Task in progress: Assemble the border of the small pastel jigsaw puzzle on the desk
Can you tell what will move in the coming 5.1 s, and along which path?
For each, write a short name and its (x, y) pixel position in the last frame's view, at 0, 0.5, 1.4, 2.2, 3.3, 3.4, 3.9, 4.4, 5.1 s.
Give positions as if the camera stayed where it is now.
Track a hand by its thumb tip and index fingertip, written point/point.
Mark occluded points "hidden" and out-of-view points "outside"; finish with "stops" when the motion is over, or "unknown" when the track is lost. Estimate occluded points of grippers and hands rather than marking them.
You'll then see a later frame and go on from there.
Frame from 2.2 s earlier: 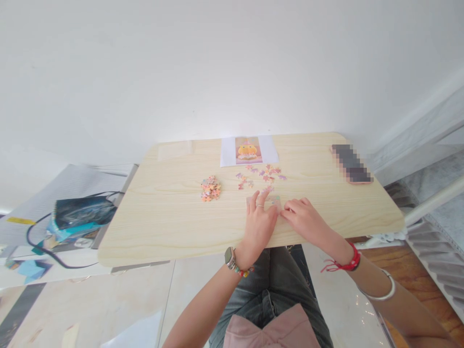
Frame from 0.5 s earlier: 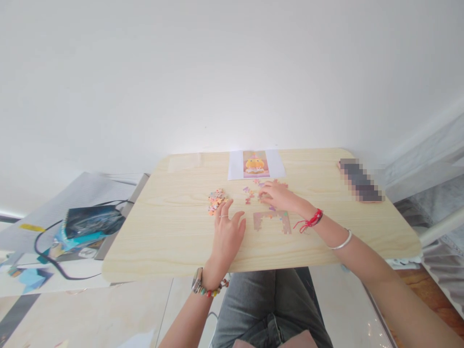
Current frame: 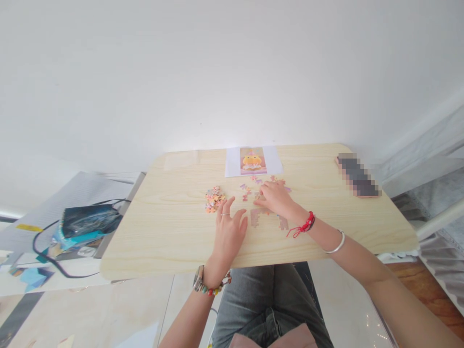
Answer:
small pink-purple jigsaw edge piece: (258, 195) (260, 197) (256, 228) stops
left hand: (243, 217)/(246, 212) (243, 220)/(246, 215) (249, 231)/(252, 230) (250, 229)/(251, 228) (251, 228)/(254, 224) (250, 226)/(254, 221) (248, 218)/(252, 214) (244, 211)/(247, 204) (242, 206)/(245, 201)
right hand: (256, 201)/(261, 196) (261, 199)/(262, 198) (260, 232)/(262, 231) (259, 228)/(262, 230) (270, 222)/(267, 222) (277, 215)/(274, 217) (287, 198)/(283, 197) (282, 194)/(277, 191) (287, 191)/(287, 197)

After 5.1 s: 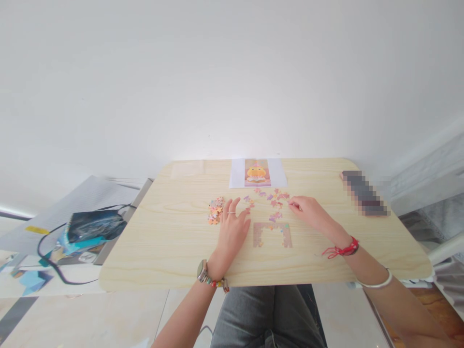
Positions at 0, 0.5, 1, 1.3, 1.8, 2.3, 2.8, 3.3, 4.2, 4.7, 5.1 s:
small rosy pink jigsaw piece: hidden hidden hidden (282, 199) (276, 198) (287, 234) (289, 245) (287, 257) (262, 257) (262, 255) (258, 249)
left hand: (245, 219)/(249, 214) (241, 217)/(243, 213) (242, 224)/(243, 219) (243, 222)/(244, 217) (239, 224)/(241, 219) (249, 233)/(251, 228) (260, 248)/(264, 242) (272, 260)/(277, 255) (247, 245)/(253, 241) (248, 248)/(254, 245) (248, 249)/(256, 246)
right hand: (291, 205)/(291, 212) (299, 203)/(297, 202) (291, 207)/(290, 209) (282, 204)/(278, 204) (273, 202)/(275, 206) (288, 236)/(290, 237) (291, 247)/(293, 248) (289, 260)/(290, 259) (264, 258)/(265, 260) (263, 258)/(263, 258) (260, 250)/(262, 251)

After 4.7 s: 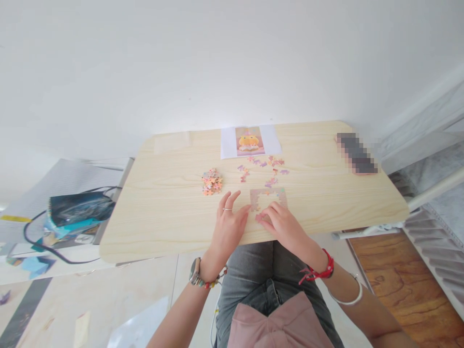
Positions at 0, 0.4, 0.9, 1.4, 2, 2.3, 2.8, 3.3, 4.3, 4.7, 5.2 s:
small rosy pink jigsaw piece: (258, 217) (255, 213) (254, 213) (281, 215) (282, 213) (279, 212) (274, 209) (279, 209) (284, 212) stops
left hand: (245, 213)/(250, 209) (245, 214)/(252, 210) (247, 213)/(252, 211) (247, 215)/(252, 210) (269, 219)/(274, 214) (274, 216)/(276, 212) (271, 213)/(271, 209) (269, 212)/(270, 205) (278, 214)/(280, 214) (277, 212)/(279, 212) (278, 214)/(279, 207)
right hand: (260, 220)/(260, 220) (257, 213)/(258, 215) (257, 214)/(259, 215) (282, 219)/(283, 219) (286, 216)/(285, 215) (282, 215)/(280, 213) (282, 211)/(280, 210) (283, 208)/(281, 211) (286, 211)/(283, 207) (290, 213)/(285, 210) (288, 213)/(289, 213)

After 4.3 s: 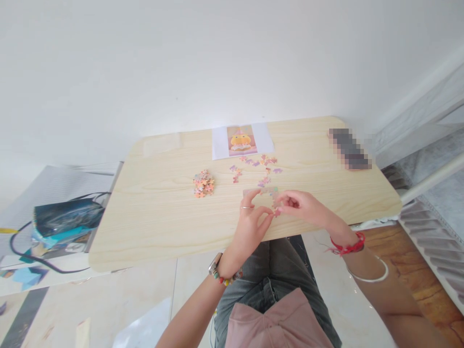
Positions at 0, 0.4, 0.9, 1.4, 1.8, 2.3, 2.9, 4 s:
small rosy pink jigsaw piece: (277, 213) (277, 209) (279, 210) (279, 210) (279, 211) (279, 211) (282, 177) (265, 160)
left hand: (271, 215)/(273, 215) (270, 212)/(272, 212) (271, 214)/(272, 207) (274, 215)/(278, 211) (271, 216)/(276, 210) (273, 215)/(277, 210) (269, 216)/(275, 205) (245, 206)/(249, 193)
right hand: (279, 212)/(276, 207) (283, 213)/(278, 210) (282, 213)/(282, 213) (282, 212)/(283, 214) (282, 214)/(280, 213) (280, 213)/(281, 215) (285, 177)/(285, 179) (267, 165)/(269, 169)

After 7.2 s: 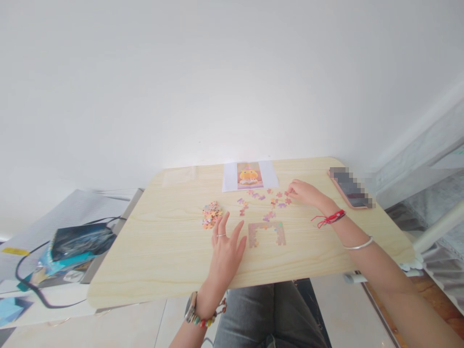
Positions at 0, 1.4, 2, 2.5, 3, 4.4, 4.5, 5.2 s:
small rosy pink jigsaw piece: (288, 193) (254, 250) (256, 254) (288, 201) (288, 209) stops
small pink-orange jigsaw piece: (270, 191) (270, 191) (270, 191) (270, 191) (270, 191) (270, 190) (270, 190) (268, 249)
left hand: (241, 235)/(244, 223) (244, 256)/(252, 247) (245, 255)/(253, 245) (240, 248)/(246, 236) (234, 231)/(238, 222) (230, 235)/(233, 226) (230, 235)/(233, 226) (252, 254)/(257, 244)
right hand: (290, 193)/(291, 196) (257, 250)/(260, 250) (259, 253)/(263, 254) (292, 202)/(292, 205) (293, 208)/(290, 210) (273, 192)/(275, 195) (273, 192)/(275, 195) (271, 250)/(273, 252)

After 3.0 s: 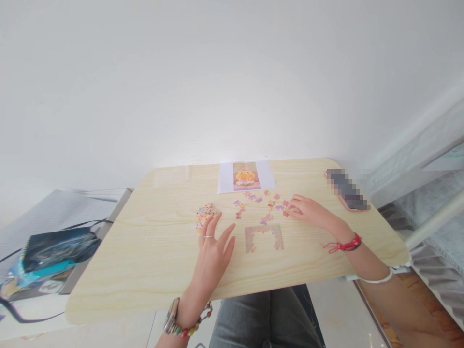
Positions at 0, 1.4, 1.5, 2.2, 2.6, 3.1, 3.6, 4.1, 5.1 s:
small pink-orange jigsaw piece: (266, 192) (268, 193) (268, 193) (266, 256) (261, 264) (255, 258) stops
left hand: (230, 237)/(235, 227) (226, 241)/(230, 231) (225, 241)/(229, 232) (249, 261)/(254, 250) (245, 265)/(249, 257) (245, 263)/(250, 255) (245, 261)/(251, 254) (248, 259)/(251, 255) (249, 259)/(251, 252)
right hand: (291, 211)/(288, 213) (270, 195)/(272, 198) (271, 195)/(273, 198) (269, 257)/(271, 258) (266, 266)/(267, 260) (259, 259)/(261, 257) (256, 255)/(259, 254) (256, 254)/(259, 255) (259, 256)/(260, 257)

